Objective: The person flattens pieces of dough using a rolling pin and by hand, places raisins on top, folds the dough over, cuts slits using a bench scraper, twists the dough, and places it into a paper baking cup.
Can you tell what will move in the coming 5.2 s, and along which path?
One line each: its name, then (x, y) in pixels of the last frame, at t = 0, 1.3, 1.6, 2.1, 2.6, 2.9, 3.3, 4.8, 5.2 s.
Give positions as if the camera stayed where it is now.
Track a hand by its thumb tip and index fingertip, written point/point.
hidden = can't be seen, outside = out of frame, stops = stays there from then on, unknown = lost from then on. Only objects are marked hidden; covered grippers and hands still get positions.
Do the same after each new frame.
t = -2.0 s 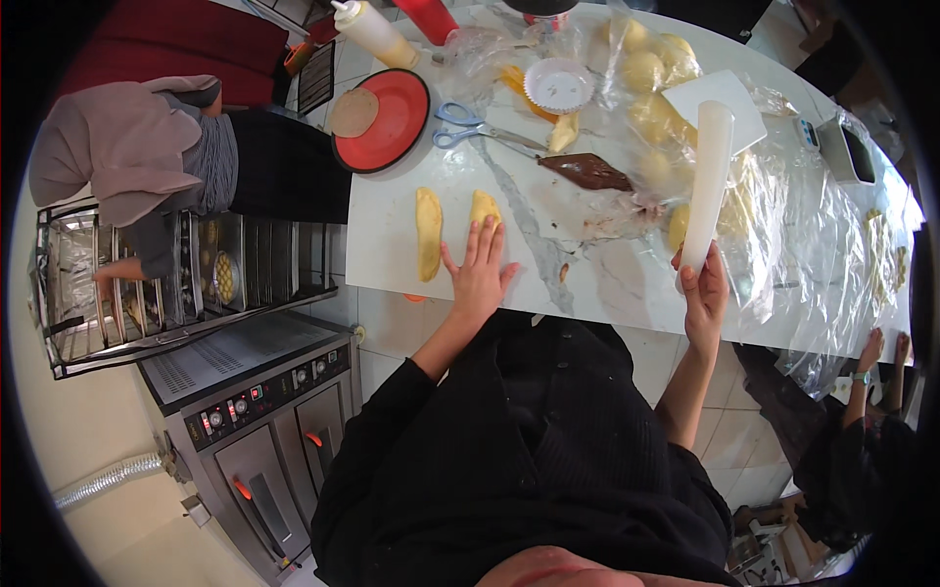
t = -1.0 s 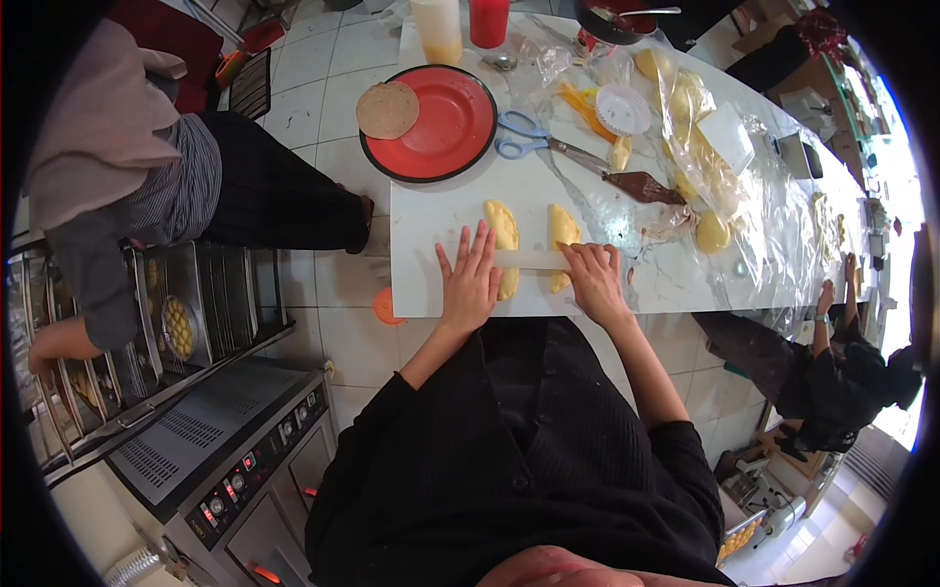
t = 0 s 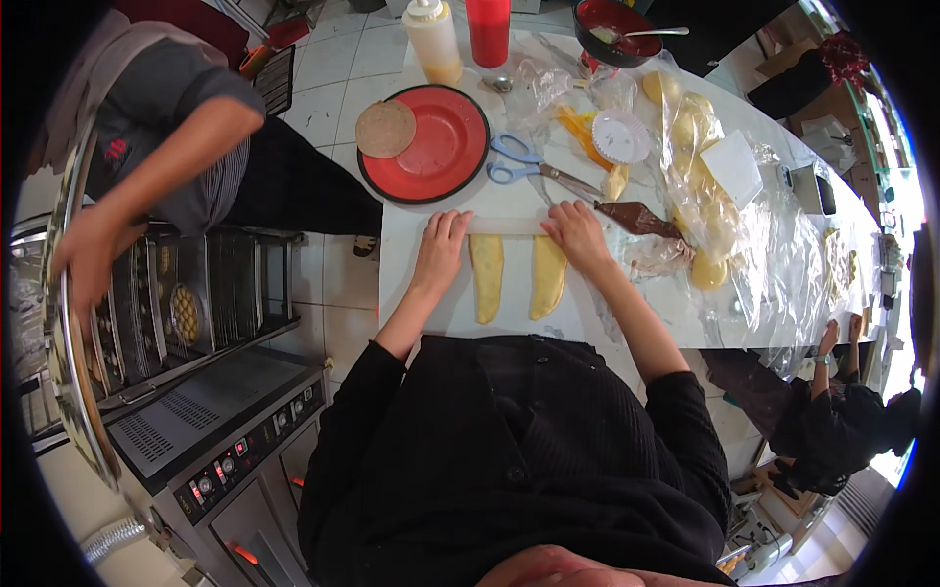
white rolling pin: (508, 225) (513, 332) (523, 275) (525, 214) (521, 223) (522, 264) (518, 316) (524, 212) (525, 264)
left hand: (458, 233)/(468, 211) (472, 329)/(479, 302) (489, 262)/(479, 224) (490, 143)/(474, 113) (500, 200)/(493, 195) (487, 212)/(483, 197) (489, 304)/(482, 266) (495, 213)/(490, 196) (477, 214)/(476, 200)
right hand: (545, 219)/(557, 214) (553, 335)/(548, 307) (559, 263)/(578, 229) (566, 153)/(584, 132) (545, 212)/(561, 219) (548, 219)/(563, 207) (546, 309)/(564, 272) (552, 209)/(565, 208) (561, 214)/(574, 203)

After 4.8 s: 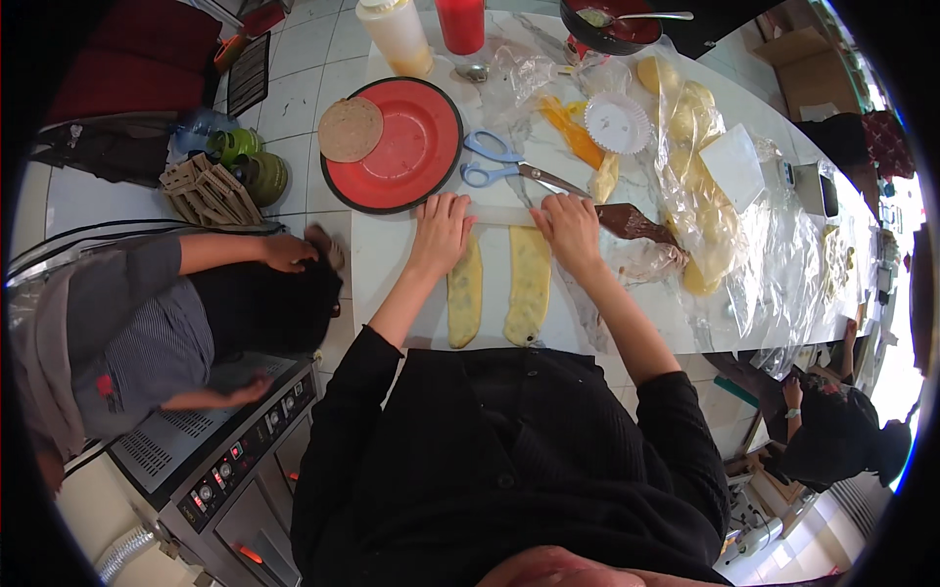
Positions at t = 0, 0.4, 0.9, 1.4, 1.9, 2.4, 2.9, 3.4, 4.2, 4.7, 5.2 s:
white rolling pin: (504, 216) (505, 273) (500, 329) (499, 349) (677, 310) (676, 319) stops
white plastic bench scraper: (731, 164) (731, 164) (731, 164) (731, 164) (731, 164) (731, 164) (747, 173) (700, 319) (540, 338) (533, 325) (530, 323)
left hand: (473, 216)/(467, 197) (452, 219)/(452, 204) (476, 280)/(466, 241) (453, 346)/(445, 314) (459, 333)/(461, 327) (459, 340)/(462, 327) (472, 325)/(480, 300) (520, 333)/(531, 276) unknown
right hand: (534, 209)/(549, 208) (545, 215)/(559, 204) (528, 297)/(549, 260) (548, 347)/(537, 331) (667, 336)/(684, 327) (724, 297)/(747, 290) (769, 181)/(769, 177) (725, 333)/(747, 322) (560, 316)/(585, 294) (546, 313)/(568, 285) (538, 327)/(555, 304)

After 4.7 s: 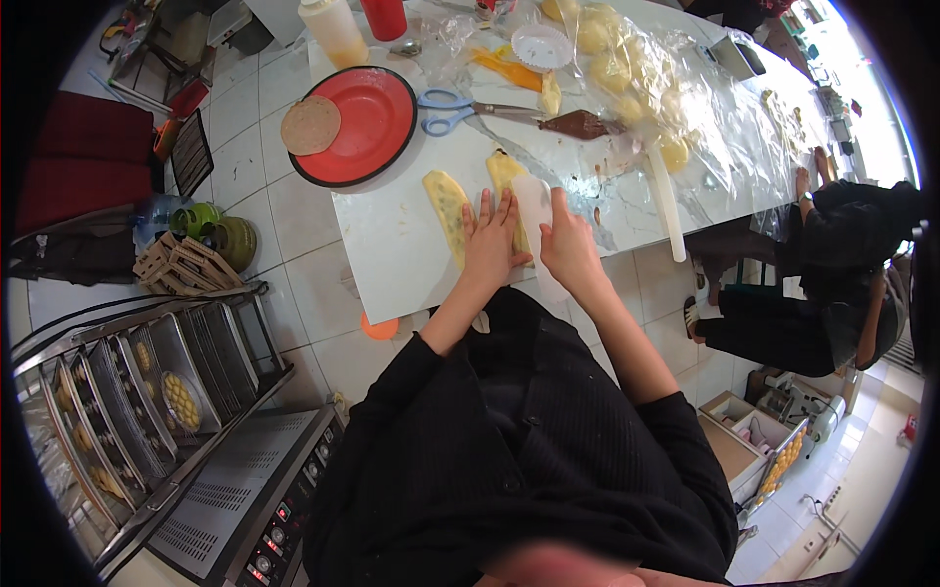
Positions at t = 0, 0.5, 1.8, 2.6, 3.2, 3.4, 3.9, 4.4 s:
white plastic bench scraper: (538, 232) (534, 230) (524, 216) (486, 253) (457, 226) (467, 235) (521, 231) (474, 237)
right hand: (545, 226)/(554, 191) (543, 242)/(550, 212) (532, 208)/(539, 175) (490, 238)/(501, 210) (470, 255)/(469, 214) (481, 265)/(482, 224) (525, 215)/(538, 183) (473, 224)/(480, 196)

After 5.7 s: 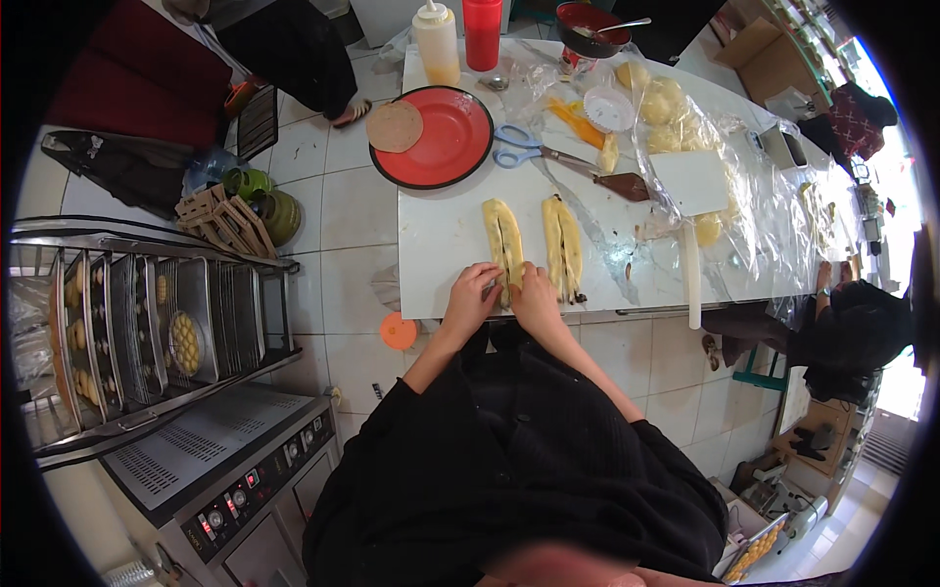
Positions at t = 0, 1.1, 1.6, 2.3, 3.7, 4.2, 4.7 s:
raisin-filled dough piece: (504, 247) (501, 240) (495, 229) (489, 226) (491, 240) (474, 238) (472, 242)
left hand: (498, 282)/(501, 267) (491, 221)/(489, 210) (436, 221)/(437, 205) (512, 292)/(516, 276) (456, 260)/(453, 253) (436, 244)/(435, 246) (443, 257)/(439, 241)
right hand: (514, 285)/(525, 268) (496, 293)/(509, 273) (512, 290)/(518, 281) (466, 246)/(469, 244) (520, 252)/(517, 248) (444, 271)/(449, 257) (466, 284)/(467, 265)

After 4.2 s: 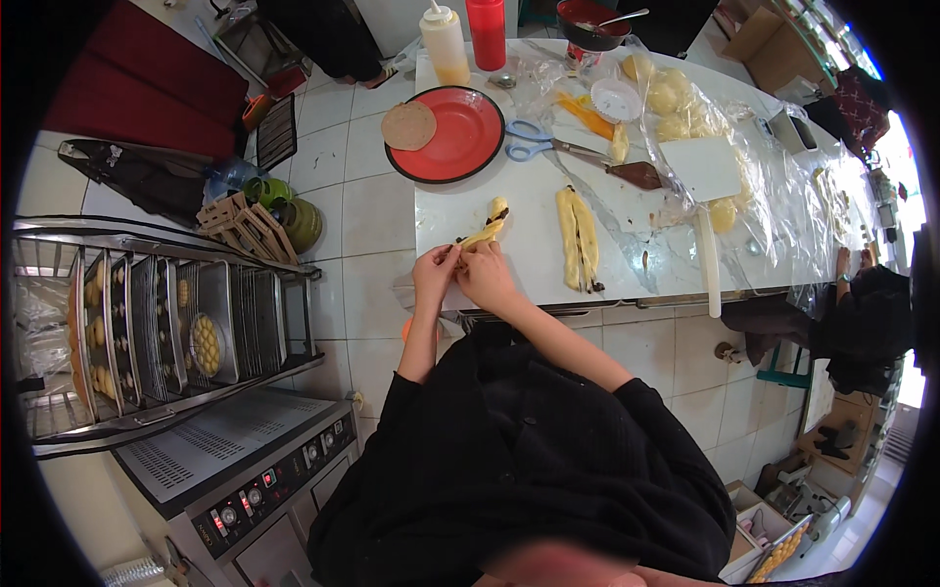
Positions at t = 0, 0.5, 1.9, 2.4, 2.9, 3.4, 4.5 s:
left hand: (454, 240)/(453, 243) (460, 252)/(456, 236) (465, 251)/(464, 244) (471, 257)/(471, 257) (478, 257)/(474, 254) (477, 266)/(480, 262) (494, 262)/(485, 235)
right hand: (461, 265)/(466, 252) (484, 279)/(485, 260) (471, 277)/(479, 249) (492, 258)/(491, 249) (500, 263)/(500, 251) (507, 260)/(502, 251) (514, 253)/(509, 241)

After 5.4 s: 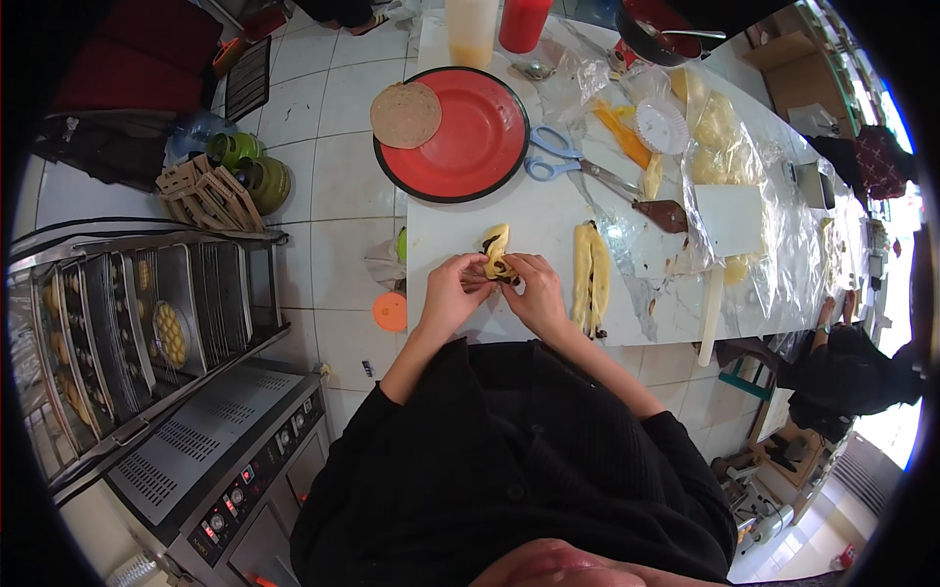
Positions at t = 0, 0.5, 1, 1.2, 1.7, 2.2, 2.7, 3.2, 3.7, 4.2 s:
raisin-filled dough piece: (496, 255) (500, 257) (505, 251) (508, 248) (511, 246) (512, 246) (510, 247) (515, 248) (514, 244) (506, 245)
dark raisin: hidden (520, 278) (520, 278) (520, 278) (520, 278) (520, 278) (520, 278) (520, 278) (519, 271) (512, 246)
left hand: (491, 282)/(485, 253) (500, 274)/(498, 235) (503, 260)/(496, 230) (515, 266)/(505, 227) (509, 257)/(506, 225) (503, 262)/(499, 225) (493, 257)/(502, 230) (513, 263)/(507, 224) (516, 257)/(521, 218) (503, 268)/(495, 223)
right hand: (510, 279)/(507, 253) (521, 244)/(512, 225) (529, 258)/(523, 239) (529, 257)/(526, 236) (532, 251)/(533, 240) (539, 252)/(535, 236) (527, 246)/(525, 233) (546, 257)/(543, 245) (518, 271)/(522, 267) (525, 246)/(520, 241)

